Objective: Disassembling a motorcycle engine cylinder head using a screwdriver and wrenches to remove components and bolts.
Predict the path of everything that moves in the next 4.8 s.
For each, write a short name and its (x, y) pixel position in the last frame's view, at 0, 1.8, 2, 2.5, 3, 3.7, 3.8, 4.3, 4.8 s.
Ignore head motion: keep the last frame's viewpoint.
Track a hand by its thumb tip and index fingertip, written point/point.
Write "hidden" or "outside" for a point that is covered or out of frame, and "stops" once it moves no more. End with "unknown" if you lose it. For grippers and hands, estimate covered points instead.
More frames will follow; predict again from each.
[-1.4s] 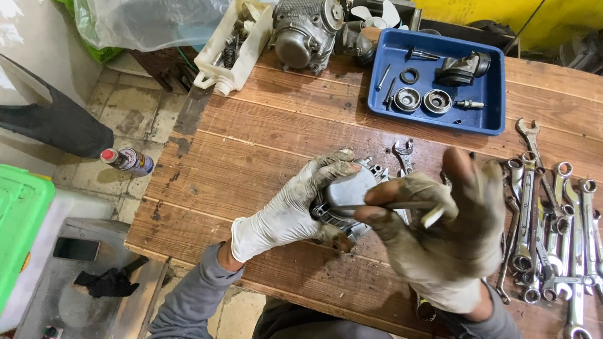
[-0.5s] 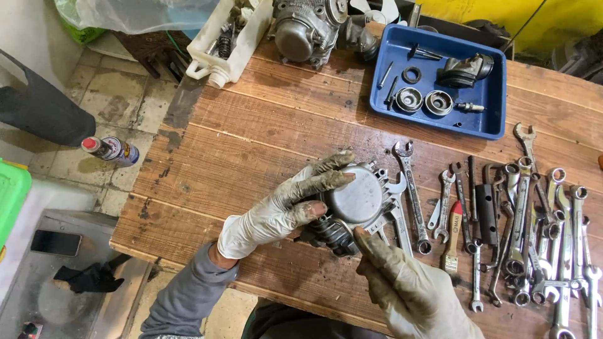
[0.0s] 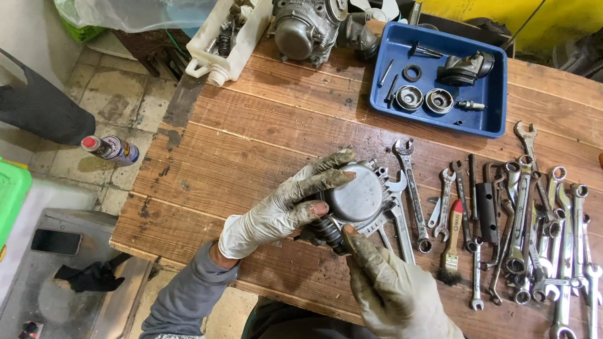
L-shaped hex key: hidden (368, 171) (371, 184) (421, 217) (428, 198) (433, 255) (447, 240) (427, 238) (408, 237)
metal cylinder head: (344, 217) (347, 218) (345, 218) (326, 259) stops
left hand: (325, 207)/(349, 177) (341, 230)/(339, 163) (349, 231)/(343, 161) (338, 238)/(377, 174) (394, 260)/(416, 233) (413, 259)/(416, 231) (415, 283)/(411, 237) (397, 284)/(409, 238) (404, 275)/(401, 228)
right hand: (356, 267)/(353, 232) (378, 159)/(378, 149) (385, 155)/(383, 147) (362, 234)/(377, 206) (350, 229)/(348, 222) (366, 262)/(402, 205) (370, 261)/(402, 211) (374, 228)/(364, 213) (387, 223)/(368, 197)

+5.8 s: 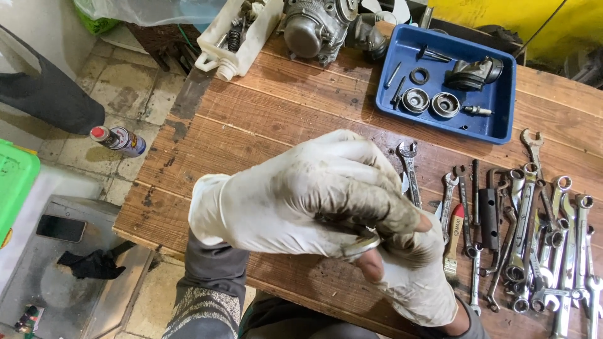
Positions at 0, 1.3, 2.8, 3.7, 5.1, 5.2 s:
L-shaped hex key: (360, 248) (410, 256) hidden (454, 195) (454, 214) (454, 214)
metal cylinder head: (318, 249) (318, 249) (318, 249) (378, 216) (350, 214) (340, 213)
round metal cam cover: (353, 191) (353, 191) (353, 191) (355, 194) (341, 188) (335, 188)
dark cover bolt: hidden (329, 226) (396, 101) stops
left hand: (379, 262)/(419, 229) (321, 230)/(337, 214) (407, 96)/(407, 86) (362, 258)/(338, 175) (350, 227)/(335, 159) (348, 220)/(336, 157)
right hand: (371, 299)/(354, 270) (344, 230)/(352, 209) unknown

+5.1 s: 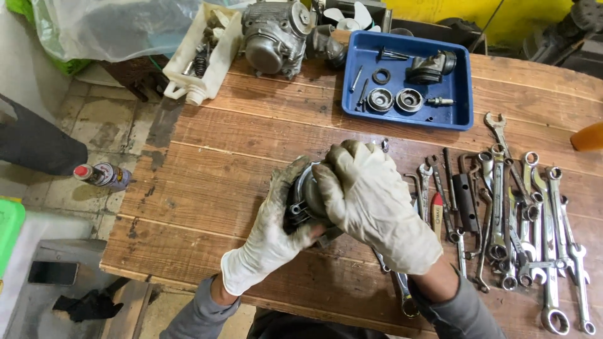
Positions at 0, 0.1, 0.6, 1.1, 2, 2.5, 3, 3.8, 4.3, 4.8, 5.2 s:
metal cylinder head: (311, 212) (308, 213) (319, 208) (318, 208) (325, 229) (314, 194) (322, 209) (327, 213) (321, 213) (328, 213) (330, 212)
round metal cam cover: (314, 191) (308, 191) (323, 195) (325, 192) (335, 212) (337, 238) (342, 246) (347, 258) (345, 263) (351, 258) (353, 258)
left hand: (326, 227)/(304, 164) (326, 221)/(306, 162) (344, 226)/(324, 156) (346, 217)/(328, 158) (358, 242)/(341, 176) (349, 270)/(347, 212) (343, 266)/(353, 243) (343, 288)/(356, 245) (351, 285)/(359, 228) (363, 254)/(361, 221) (365, 254)/(361, 221)
right hand: (320, 172)/(334, 166) (313, 168)/(338, 168) (314, 162)/(353, 173) (313, 158)/(353, 174) (340, 171)/(358, 183) (362, 217)/(353, 213) (367, 240)/(357, 237) (369, 241)/(361, 235) (365, 245)/(363, 238) (362, 229)/(371, 248) (363, 232)/(372, 250)

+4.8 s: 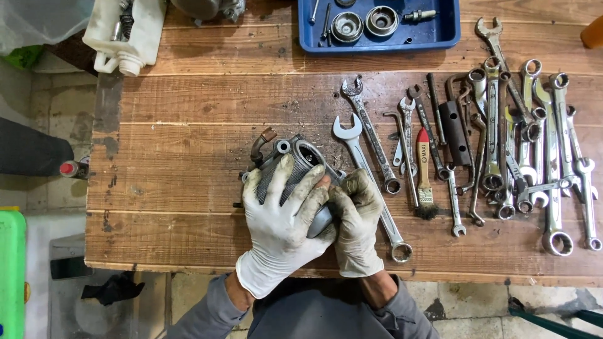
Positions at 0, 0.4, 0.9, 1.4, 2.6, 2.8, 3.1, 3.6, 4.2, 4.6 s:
round metal cam cover: (320, 221) (321, 221) (315, 226) (313, 229) (320, 230) (318, 228) (317, 228) (312, 229) (311, 234) (292, 228)
small thin screwdriver: hidden hidden hidden hidden hidden hidden hidden (335, 220) (385, 191) (397, 167)
left hand: (337, 212)/(328, 179) (339, 212)/(328, 179) (322, 218)/(323, 181) (328, 208)/(325, 177) (330, 214)/(331, 195) (336, 222)/(329, 192) (333, 219)/(327, 191) (339, 233)/(312, 194) (337, 229)/(309, 197) (317, 233)/(307, 193)
right hand: (334, 185)/(347, 204) (337, 188)/(348, 206) (323, 209)/(339, 201) (319, 211)/(345, 214) (343, 228)/(334, 222) (334, 234)/(334, 224) (336, 228)/(336, 225) (349, 233)/(337, 223) (394, 194)/(386, 187) (389, 171)/(397, 159)

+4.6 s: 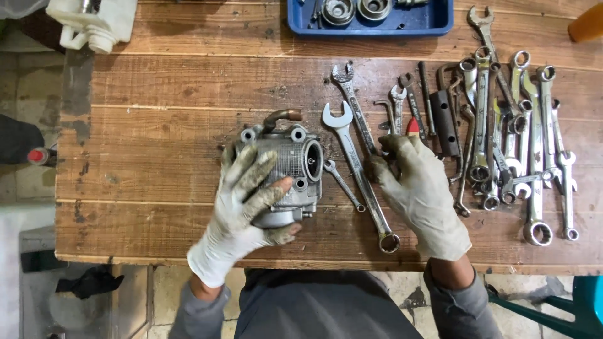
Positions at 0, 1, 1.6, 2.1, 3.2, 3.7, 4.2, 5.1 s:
metal cylinder head: (281, 168) (269, 162) (267, 157) (270, 157) (259, 165) (269, 164) stops
round metal cam cover: (277, 218) (248, 211) (252, 210) (253, 211) (232, 212) (232, 218) (231, 219) (246, 248)
worn combination wrench: (359, 117) (356, 126) (283, 208) (284, 210) (317, 186) (368, 150) (359, 151) (367, 156)
small thin screwdriver: (385, 156) hidden (349, 145) stops
left hand: (304, 223)/(293, 181) (280, 228)/(224, 167) (239, 208)/(217, 168) (227, 218)/(217, 174) (253, 226)/(199, 183) (259, 217)/(206, 188) (256, 219)/(203, 191) (261, 258)/(218, 216)
right hand: (378, 160)/(386, 148) (365, 161)/(363, 152) (298, 218)/(292, 216) (299, 219)/(296, 220) (322, 210)/(327, 198) (376, 174)/(385, 158) (370, 181)/(375, 166) (265, 274)/(265, 233)

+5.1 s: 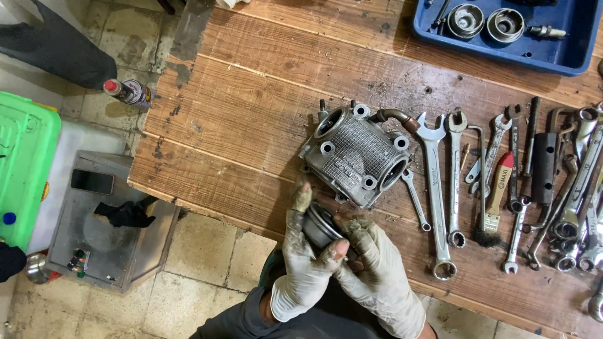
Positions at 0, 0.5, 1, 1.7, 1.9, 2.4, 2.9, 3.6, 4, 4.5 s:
round metal cam cover: (322, 229) (379, 247) (379, 241) (374, 241) (375, 241) (368, 237) stops
left hand: (342, 244)/(305, 191) (322, 217)/(325, 193) (325, 222)/(327, 209) (328, 223)/(338, 202) (330, 229)/(329, 202) (359, 255)/(362, 212) (358, 255)/(361, 216) (355, 255)/(358, 216) (357, 254)/(359, 216) (358, 250)/(359, 213)
right hand: (331, 259)/(342, 221) (384, 273)/(419, 243) (383, 264)/(407, 236) (380, 265)/(398, 233) (379, 262)/(398, 234) (372, 266)/(383, 241) (371, 266)/(378, 240) stops

